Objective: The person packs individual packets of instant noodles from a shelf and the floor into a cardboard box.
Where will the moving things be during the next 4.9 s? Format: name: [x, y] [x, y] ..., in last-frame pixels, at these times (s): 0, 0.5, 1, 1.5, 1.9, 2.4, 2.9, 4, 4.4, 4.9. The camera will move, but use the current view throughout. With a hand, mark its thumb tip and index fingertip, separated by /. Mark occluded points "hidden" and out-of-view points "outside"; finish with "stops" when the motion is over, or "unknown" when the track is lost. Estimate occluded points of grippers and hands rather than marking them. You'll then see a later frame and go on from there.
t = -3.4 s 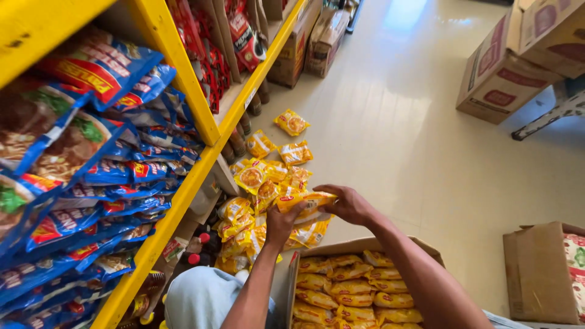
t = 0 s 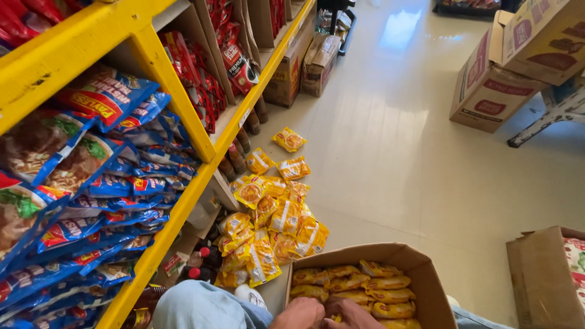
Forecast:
yellow noodle packets: [312, 236] [312, 236] [312, 236] [312, 236] [312, 236] [315, 233] [310, 200] [330, 255] [321, 273] [318, 302]
left hand: [317, 322]/[313, 319] [322, 320]/[312, 316] [334, 253]/[326, 249] [302, 220]/[299, 224] [302, 247]/[301, 254] [300, 243]/[299, 244] [293, 202]/[290, 196] [311, 251]/[313, 235] [307, 278]/[312, 266] [311, 292]/[308, 295]

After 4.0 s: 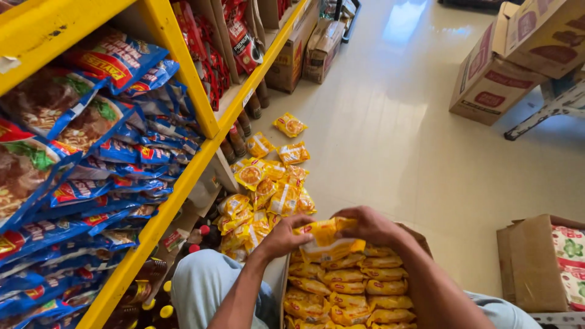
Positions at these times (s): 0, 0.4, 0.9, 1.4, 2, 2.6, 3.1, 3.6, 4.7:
yellow noodle packets: [330, 239] [321, 258] [317, 285] [321, 290] [323, 292] [324, 291] [326, 290] hidden hidden
left hand: [311, 235]/[314, 221] [307, 262]/[312, 251] [310, 276]/[307, 280] [310, 284]/[309, 285] [309, 293]/[309, 289] [312, 285]/[311, 286] [315, 297]/[313, 287] [323, 286]/[317, 282] [263, 218]/[259, 215]
right hand: [339, 233]/[333, 221] [329, 265]/[326, 252] [319, 296]/[319, 285] [322, 294]/[321, 287] [323, 298]/[320, 288] [321, 298]/[319, 288] [323, 299]/[321, 287] [328, 280]/[326, 271] [272, 193]/[273, 194]

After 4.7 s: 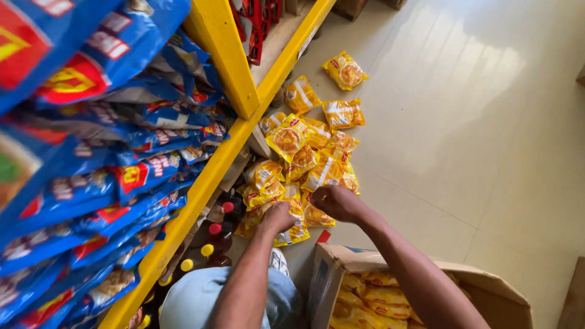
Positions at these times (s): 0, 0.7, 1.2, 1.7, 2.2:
yellow noodle packets: [292, 229] [286, 221] [310, 214] [337, 198] [357, 211]
left hand: [294, 218]/[288, 210] [288, 222]/[288, 201] [308, 213]/[301, 206] [332, 203]/[335, 185] [350, 219]/[351, 194]
right hand: [315, 202]/[315, 201] [311, 218]/[311, 215] [317, 221]/[312, 203] [344, 207]/[342, 187] [365, 222]/[364, 197]

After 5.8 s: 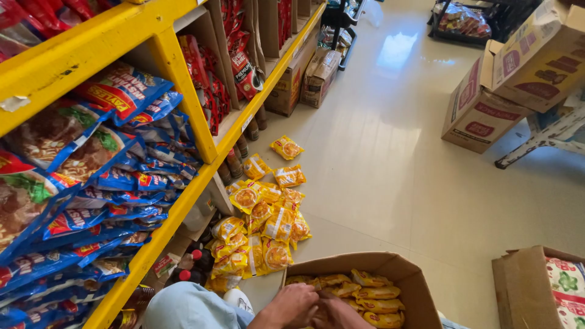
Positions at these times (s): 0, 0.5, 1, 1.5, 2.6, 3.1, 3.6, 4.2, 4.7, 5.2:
yellow noodle packets: [229, 228] [229, 228] [229, 228] [239, 218] [260, 207] [272, 202] [293, 225] [327, 277] [325, 305] [323, 309]
left hand: [316, 308]/[310, 306] [289, 256]/[285, 256] [259, 230]/[254, 227] [247, 231]/[228, 225] [249, 215]/[252, 212] [267, 202]/[268, 199] [286, 226]/[287, 217] [316, 282]/[319, 257] [307, 311]/[308, 303] [302, 315]/[304, 308]
right hand: outside/[309, 322] [314, 292]/[313, 288] [277, 231]/[276, 231] [259, 224]/[260, 224] [267, 204]/[274, 202] [279, 200]/[281, 199] [303, 227]/[306, 211] [342, 282]/[336, 267] [330, 313]/[325, 290] [320, 319]/[319, 301]

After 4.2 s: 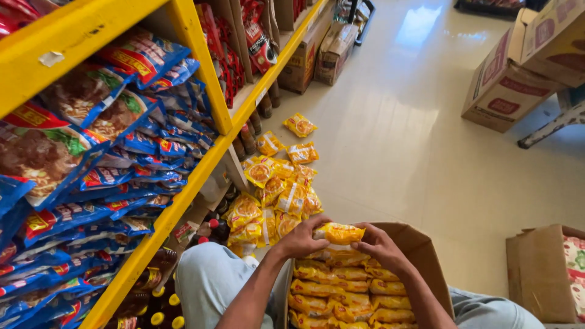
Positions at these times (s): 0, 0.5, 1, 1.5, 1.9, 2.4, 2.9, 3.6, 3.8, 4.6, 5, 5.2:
yellow noodle packets: [339, 236] [336, 265] [333, 269] [329, 278] hidden hidden hidden hidden hidden hidden hidden hidden
left hand: [328, 242]/[332, 222] [319, 271]/[320, 265] [314, 277]/[316, 271] [316, 276]/[316, 272] [319, 269]/[318, 267] [316, 279]/[318, 272] [318, 278]/[318, 274] [304, 237]/[303, 238] [286, 229]/[286, 229] [286, 225]/[282, 224] [286, 214]/[285, 213] [287, 212]/[285, 212]
right hand: [352, 244]/[347, 231] [340, 274]/[336, 253] [331, 278]/[330, 263] [325, 282]/[326, 270] [327, 281]/[326, 268] [329, 282]/[328, 262] [329, 284]/[327, 265] [335, 268]/[330, 252] [335, 245]/[331, 236] [296, 186]/[296, 183] [291, 196]/[293, 186] [294, 203]/[296, 186]

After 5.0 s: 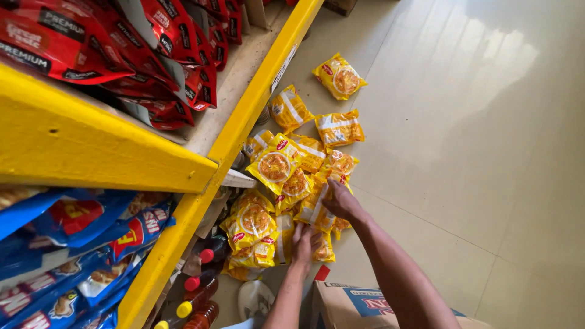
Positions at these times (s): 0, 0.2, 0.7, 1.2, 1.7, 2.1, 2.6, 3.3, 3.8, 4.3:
yellow noodle packets: [317, 206] [322, 208] [334, 222] [380, 299] outside outside outside outside outside hidden
left hand: [312, 226]/[310, 218] [314, 224]/[310, 217] [321, 231]/[319, 217] [372, 321]/[362, 285] outside outside outside outside outside outside
right hand: [322, 198]/[325, 180] [324, 208]/[329, 180] [342, 222]/[344, 195] [398, 306]/[405, 277] outside outside outside outside outside outside

